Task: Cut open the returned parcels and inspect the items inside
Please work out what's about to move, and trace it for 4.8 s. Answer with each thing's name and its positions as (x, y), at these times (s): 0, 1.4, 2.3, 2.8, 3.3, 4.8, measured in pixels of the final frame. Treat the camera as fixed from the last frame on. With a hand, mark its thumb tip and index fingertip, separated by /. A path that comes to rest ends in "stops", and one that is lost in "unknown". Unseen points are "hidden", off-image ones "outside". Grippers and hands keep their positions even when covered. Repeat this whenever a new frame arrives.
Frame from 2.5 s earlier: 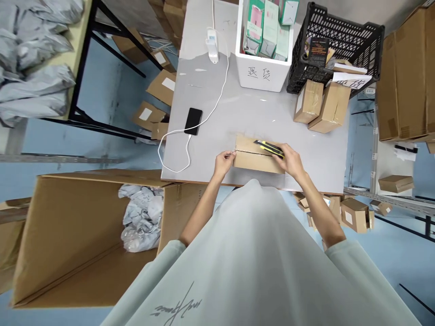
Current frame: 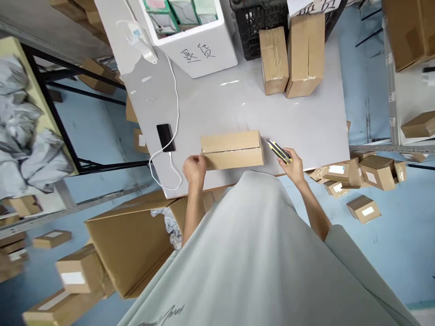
long brown cardboard parcel box: hidden (234, 151) (232, 148) (232, 145) (235, 143) (233, 142)
yellow and black utility knife: (279, 151) (273, 154) (288, 160) (266, 159) hidden (270, 159)
right hand: (279, 159)/(281, 150) (270, 161)/(272, 154) (284, 165)/(288, 164) (262, 163)/(269, 160) unknown

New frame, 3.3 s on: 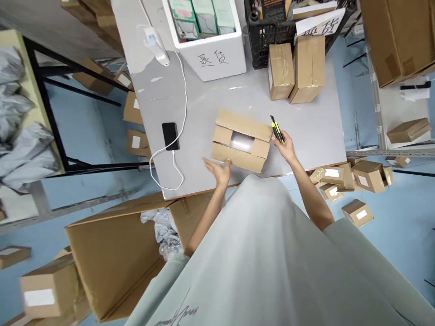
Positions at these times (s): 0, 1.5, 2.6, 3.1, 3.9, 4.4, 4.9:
long brown cardboard parcel box: (241, 142) (263, 130) (209, 158) (194, 158) (207, 149) (218, 155) (232, 158)
yellow and black utility knife: hidden (277, 156) hidden (290, 155) stops
white foam wrapping sleeve: (241, 142) (245, 145) (245, 145) (245, 145) (245, 145) (245, 145) (248, 150)
left hand: (229, 156)/(219, 152) (248, 133)/(247, 122) (231, 154)/(213, 146) (223, 151)/(218, 145) (224, 148)/(226, 137) (220, 158)/(221, 145) (236, 163)/(239, 157)

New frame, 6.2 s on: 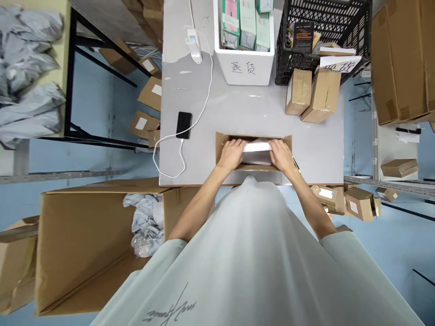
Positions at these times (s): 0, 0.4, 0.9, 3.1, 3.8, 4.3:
long brown cardboard parcel box: (254, 154) (254, 154) (254, 154) (260, 160) (265, 153) (333, 145)
white foam wrapping sleeve: (256, 148) (239, 117) (228, 141) (216, 147) stops
left hand: (239, 152)/(247, 145) (216, 140)/(218, 133) (216, 160)/(216, 148) (266, 168)/(265, 165) (232, 154)/(234, 144) (302, 126)/(308, 131)
right hand: (271, 150)/(265, 143) (267, 139)/(283, 113) (239, 149)/(246, 132) (267, 180)/(262, 180) (292, 159)/(291, 154) (352, 167)/(352, 167)

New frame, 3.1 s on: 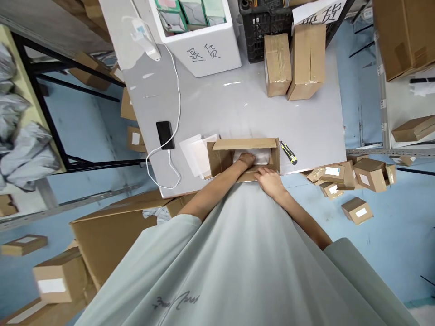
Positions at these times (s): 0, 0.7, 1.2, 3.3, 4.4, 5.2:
long brown cardboard parcel box: (245, 158) (247, 151) (324, 126) (325, 134) stops
white foam wrapping sleeve: (198, 155) (198, 155) (198, 155) (227, 156) (221, 156) (219, 155)
white picture frame with green print: hidden hidden hidden (250, 151) (241, 153) (242, 154)
left hand: (259, 161)/(258, 158) (216, 157)/(215, 146) (284, 110)/(293, 114) (205, 168)/(207, 160) (226, 158)/(223, 160) (232, 160)/(229, 157)
right hand: (259, 177)/(254, 177) (280, 150)/(279, 144) (350, 147)/(351, 145) (261, 156)/(265, 161) (259, 157)/(260, 152) (269, 152)/(267, 148)

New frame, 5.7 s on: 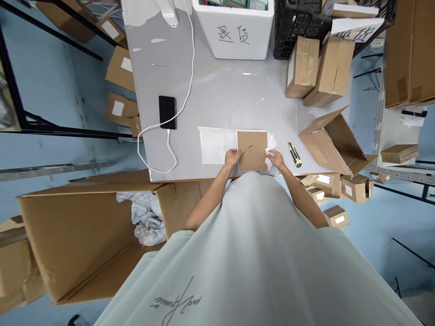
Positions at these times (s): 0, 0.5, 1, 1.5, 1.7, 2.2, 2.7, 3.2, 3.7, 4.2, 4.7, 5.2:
white foam wrapping sleeve: (230, 146) (269, 146) (266, 141) (270, 148) (278, 150) (280, 145) (294, 162) (346, 168) (333, 145) (338, 135) stops
white picture frame with green print: (252, 151) (232, 143) (224, 133) (232, 141) (239, 142) (240, 141) (240, 141) (240, 141) (240, 141) (240, 141) (239, 143) (244, 146)
left hand: (246, 150)/(239, 150) (224, 144)/(216, 145) (216, 135)/(206, 137) (224, 141)/(215, 142) (233, 142)/(224, 143) (255, 154)/(248, 136) (296, 168)/(295, 155) (348, 174)/(347, 157) (329, 146)/(327, 143) (258, 142)/(258, 137) (232, 156)/(230, 152) (236, 154)/(235, 155)
right hand: (267, 155)/(267, 152) (286, 154)/(284, 151) (262, 152)/(267, 146) (280, 155)/(280, 151) (290, 157)/(291, 152) (287, 154)/(285, 149) (295, 170)/(306, 147) (343, 169)/(336, 170) (330, 146)/(329, 150) (331, 146)/(327, 141) (254, 152)/(254, 147) (257, 150)/(258, 147)

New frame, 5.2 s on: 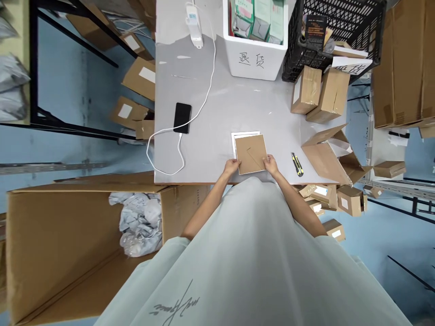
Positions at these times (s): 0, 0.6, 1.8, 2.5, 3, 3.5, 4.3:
white picture frame with green print: (251, 154) (263, 145) (269, 152) (271, 154) (288, 155) (271, 151) (274, 150)
left hand: (244, 160)/(242, 162) (259, 163)/(259, 157) (257, 160)/(255, 153) (269, 168)/(268, 156) (265, 156)/(262, 153) (258, 154)/(254, 150) (255, 154)/(248, 150)
right hand: (263, 158)/(264, 156) (265, 153)/(265, 147) (286, 151)/(281, 150) (279, 153)/(274, 153) (285, 155)/(265, 160) (291, 155)/(281, 160) (285, 153)/(282, 156)

